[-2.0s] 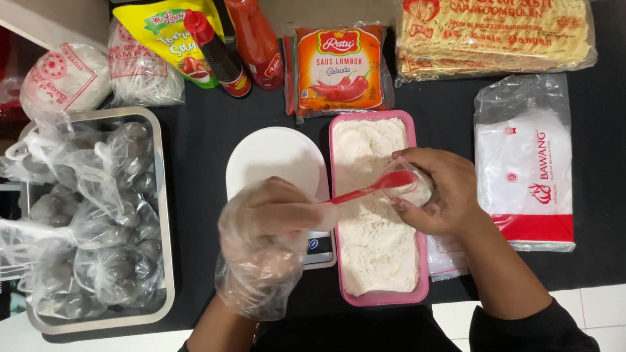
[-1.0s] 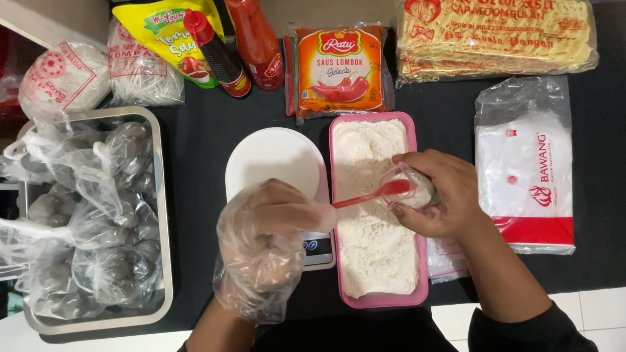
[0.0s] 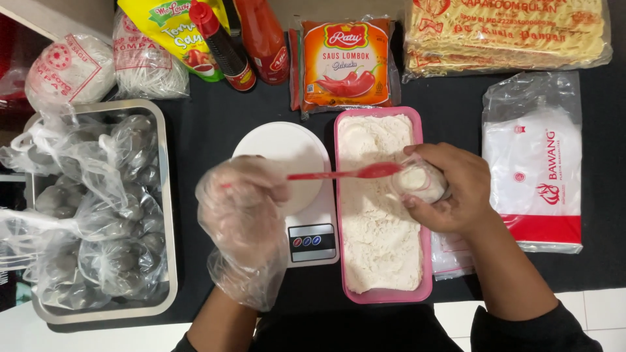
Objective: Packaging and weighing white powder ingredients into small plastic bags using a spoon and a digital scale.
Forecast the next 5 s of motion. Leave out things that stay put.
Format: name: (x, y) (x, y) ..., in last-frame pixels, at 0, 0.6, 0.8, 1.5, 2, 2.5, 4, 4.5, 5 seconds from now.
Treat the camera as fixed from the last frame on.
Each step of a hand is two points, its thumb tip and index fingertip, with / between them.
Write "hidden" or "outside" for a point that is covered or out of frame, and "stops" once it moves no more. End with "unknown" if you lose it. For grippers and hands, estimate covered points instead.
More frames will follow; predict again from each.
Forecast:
red plastic spoon: (328, 175) (348, 173) (340, 170) (316, 162) (313, 165) (366, 193) (371, 193) (364, 183) (318, 153)
small clear zip bag of powder: (420, 181) (422, 177) (418, 177) (412, 180) (407, 181) (413, 183) (411, 182) (412, 179) (420, 174)
left hand: (236, 184)/(275, 185) (318, 154)/(332, 158) (309, 147)/(328, 161) (271, 136)/(283, 140) (249, 141)/(276, 150) (308, 226)/(327, 204) (309, 222)/(340, 211) (295, 200)/(308, 212) (259, 153)/(277, 158)
right hand: (402, 196)/(408, 153) (407, 188)/(418, 149) (405, 190)/(409, 154) (400, 192)/(401, 154) (390, 191)/(390, 153) (400, 198)/(402, 154) (394, 196)/(398, 150) (397, 193)/(400, 147) (408, 190)/(418, 141)

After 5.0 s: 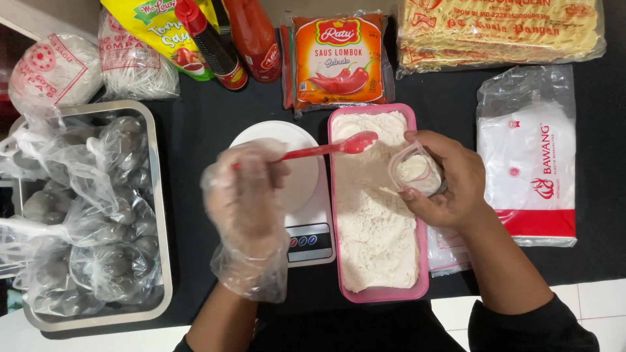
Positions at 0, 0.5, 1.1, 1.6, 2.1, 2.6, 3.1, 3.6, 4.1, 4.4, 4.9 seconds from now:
red plastic spoon: (311, 152) (325, 136) (339, 155) (311, 148) (308, 156) (366, 181) (368, 184) (370, 180) (365, 177) (360, 179) (358, 178)
small clear zip bag of powder: (416, 171) (438, 159) (433, 162) (419, 166) (409, 170) (414, 171) (416, 168) (413, 169) stops
left hand: (251, 153)/(270, 158) (293, 143)/(310, 146) (310, 147)/(325, 155) (260, 139)/(272, 145) (239, 143)/(264, 152) (291, 206)/(316, 197) (304, 216)/(318, 213) (295, 232)/(329, 198) (292, 187)/(313, 194) (290, 186)/(310, 195) (284, 184)/(303, 193)
right hand: (404, 187)/(413, 137) (429, 177)/(447, 127) (422, 176)/(437, 130) (406, 178)/(421, 134) (395, 180)/(403, 139) (398, 187)/(413, 140) (398, 183)/(414, 136) (395, 186)/(414, 139) (393, 184)/(414, 138) (392, 184)/(412, 139) (392, 185)/(409, 142)

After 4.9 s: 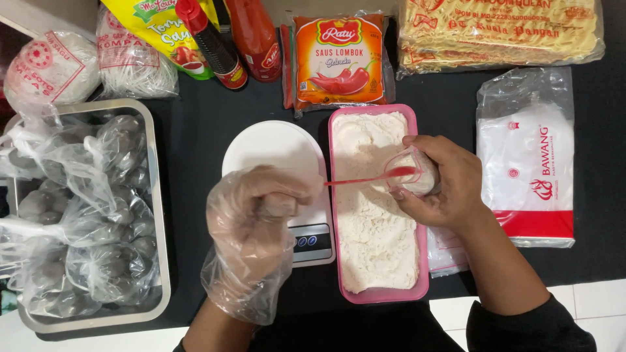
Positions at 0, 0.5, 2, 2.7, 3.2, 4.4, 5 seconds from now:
red plastic spoon: (362, 180) (362, 183) (344, 209) (312, 187) (311, 174) (368, 183) (361, 178)
left hand: (287, 186)/(306, 195) (298, 181)/(316, 188) (322, 173)/(332, 187) (256, 141)/(274, 162) (236, 144)/(260, 160) (306, 222)/(319, 206) (285, 199)/(307, 201)
right hand: (394, 187)/(411, 143) (394, 190)/(409, 144) (407, 180)/(425, 135) (398, 181)/(412, 139) (381, 195)/(387, 154) (398, 192)/(409, 143) (398, 189)/(410, 139)

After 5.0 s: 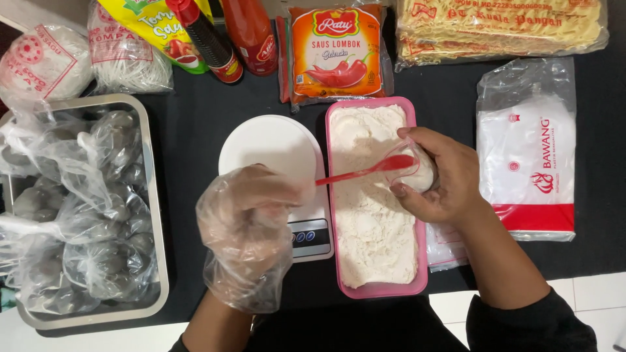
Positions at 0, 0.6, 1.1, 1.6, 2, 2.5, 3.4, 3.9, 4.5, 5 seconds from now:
red plastic spoon: (357, 173) (351, 173) (347, 173) (357, 180) (363, 195) (343, 186) (350, 182) (335, 175) (315, 173) (299, 172)
left hand: (280, 195)/(302, 197) (274, 187)/(298, 187) (276, 174)/(299, 176) (295, 179)/(307, 188) (268, 257)/(329, 205) (272, 206)/(280, 196) (320, 153)/(333, 166) (300, 146)/(314, 156) (262, 131)/(274, 142) (213, 145)/(235, 160)
right hand: (396, 184)/(408, 133) (393, 185)/(405, 134) (383, 188)/(397, 139) (387, 188)/(398, 138) (384, 197)/(396, 138) (392, 188)/(401, 138) (395, 189)/(426, 129) (395, 191)/(406, 137) (387, 192)/(397, 137) (382, 194)/(394, 144)

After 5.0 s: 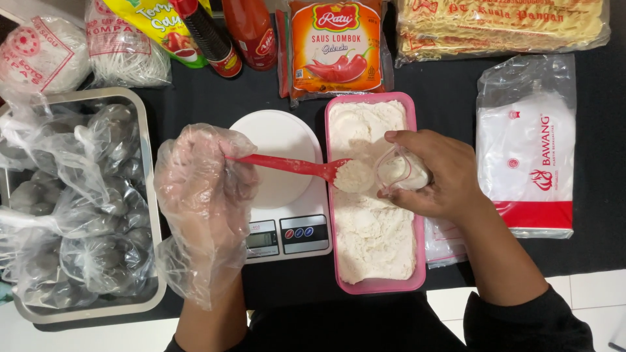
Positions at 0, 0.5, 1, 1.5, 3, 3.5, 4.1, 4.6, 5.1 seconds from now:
red plastic spoon: (296, 166) (366, 185) (406, 221) (415, 225) (399, 210) (350, 194) (353, 190) stops
small clear zip bag of powder: (403, 171) (404, 171) (424, 168) (425, 153) (424, 168) (441, 162) (423, 165) (397, 166) (406, 175)
left hand: (209, 137)/(232, 153) (335, 221)/(346, 189) (396, 289)/(394, 290) (406, 295)/(413, 290) (400, 290)/(392, 258) (315, 229)/(337, 205) (378, 193)/(409, 189) (372, 181)/(392, 175) (369, 199)/(389, 172)
right hand: (380, 190)/(392, 139) (380, 192)/(390, 139) (384, 184)/(427, 150) (390, 167)/(437, 140) (386, 184)/(423, 145) (406, 168)/(443, 139) (396, 184)/(422, 137) (430, 169)/(417, 156) (436, 170)/(426, 165)

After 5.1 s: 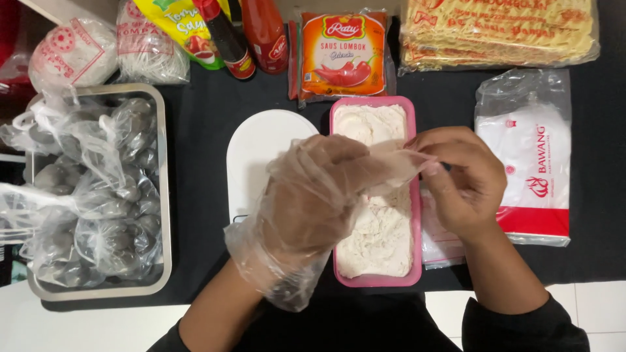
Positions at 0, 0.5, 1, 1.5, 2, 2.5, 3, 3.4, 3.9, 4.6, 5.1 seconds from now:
small clear zip bag of powder: (401, 166) (424, 154) (424, 155) (429, 152) (431, 153) (428, 157) (430, 156) (437, 154) (446, 152) (423, 163) (365, 167)
left hand: (367, 189)/(385, 162) (266, 240)/(249, 225) (252, 260)/(289, 226) (291, 225)/(234, 254) (284, 241)/(259, 232) (271, 250)/(287, 228) (271, 249)/(279, 230) (271, 243)/(291, 242) (349, 198)/(352, 193) (398, 203)/(404, 167) (339, 153)/(346, 160)
right hand: (429, 162)/(421, 158) (455, 147)/(457, 146) (454, 148)/(455, 144) (456, 144)/(450, 141) (458, 146)/(453, 142) (456, 149)/(452, 143) (460, 149)/(457, 142) (466, 150)/(469, 147) (477, 143)/(471, 141) (446, 161)/(444, 154) (428, 170)/(422, 148)

